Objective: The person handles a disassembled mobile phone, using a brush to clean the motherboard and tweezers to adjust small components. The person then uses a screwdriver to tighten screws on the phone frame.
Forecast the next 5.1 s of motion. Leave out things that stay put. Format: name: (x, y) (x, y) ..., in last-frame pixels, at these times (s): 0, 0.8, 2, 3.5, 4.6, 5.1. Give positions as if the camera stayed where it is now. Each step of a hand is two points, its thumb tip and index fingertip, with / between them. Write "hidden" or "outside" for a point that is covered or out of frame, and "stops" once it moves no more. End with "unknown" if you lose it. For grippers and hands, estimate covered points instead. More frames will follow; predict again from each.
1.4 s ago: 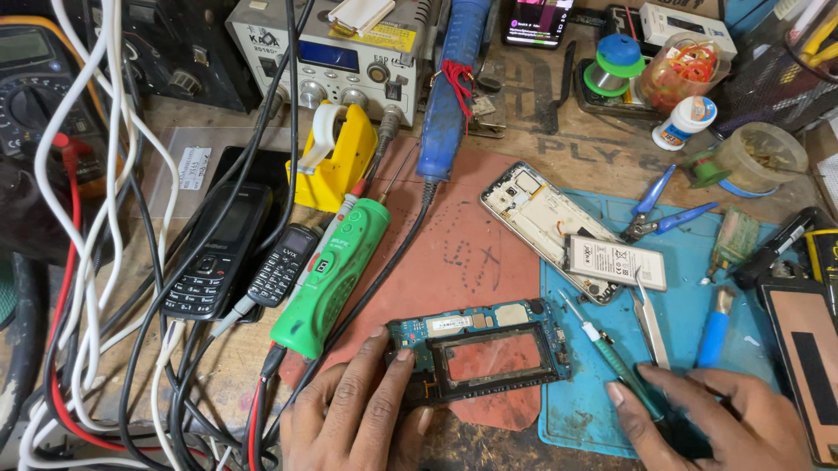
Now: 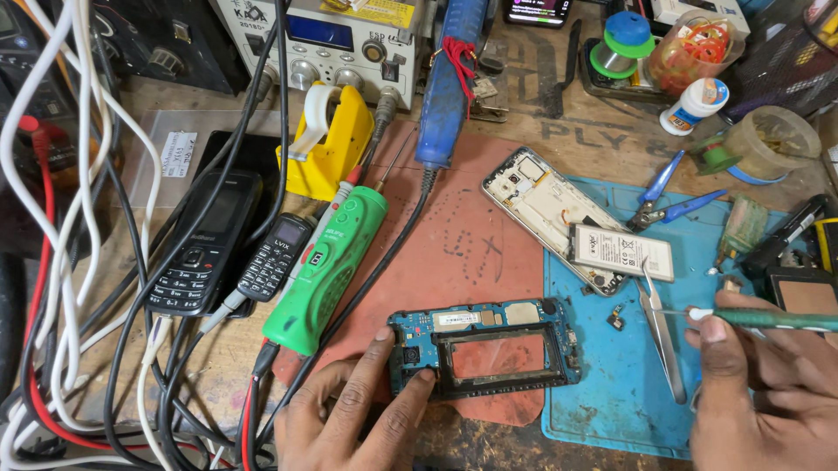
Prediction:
green precision screwdriver: (766, 319) (756, 315) (670, 329) (558, 320) (502, 309) (532, 310)
phone frame with blue motherboard: (484, 348) (488, 359) (508, 361) stops
left hand: (407, 410)/(421, 374) (408, 417)/(421, 378) (448, 417)/(413, 374) (450, 418)/(417, 391) (452, 416)/(421, 386) (452, 416)/(422, 385)
right hand: (707, 324)/(733, 303) (704, 318)/(722, 297) (636, 310)/(638, 294) (530, 336)/(647, 298) (483, 345)/(525, 289) (508, 337)/(605, 276)

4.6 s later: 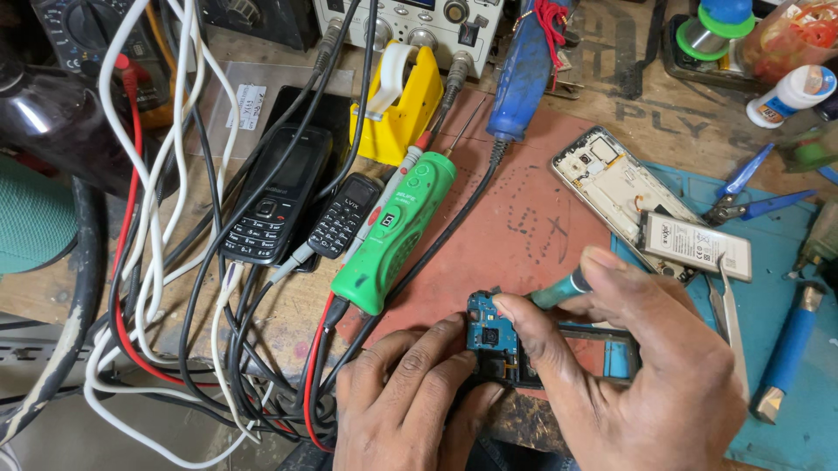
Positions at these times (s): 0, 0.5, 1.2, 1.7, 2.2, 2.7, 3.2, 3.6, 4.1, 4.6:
green precision screwdriver: (560, 292) (594, 296) (589, 292) (566, 292) (776, 343) (750, 212) (749, 213) outside outside (710, 211)
white phone battery: (698, 246) (698, 246) (698, 246) (698, 246) (698, 246) (683, 244) (691, 246) (774, 228) (780, 226) (647, 225)
left hand: (493, 393)/(466, 360) (493, 393)/(467, 360) (494, 396)/(467, 361) (490, 394)/(464, 362) (485, 392)/(455, 363) (482, 386)/(453, 355) (477, 386)/(448, 358) (478, 386)/(449, 357) (466, 379)/(439, 356) (463, 376)/(436, 356)
right hand: (534, 327)/(591, 273) (562, 321)/(684, 267) (550, 330)/(676, 267) (530, 328)/(656, 270) (706, 334)/(833, 261) (678, 282)/(761, 211) (678, 270)/(767, 213) (753, 249)/outside (748, 250)/outside (634, 251)/(731, 176)

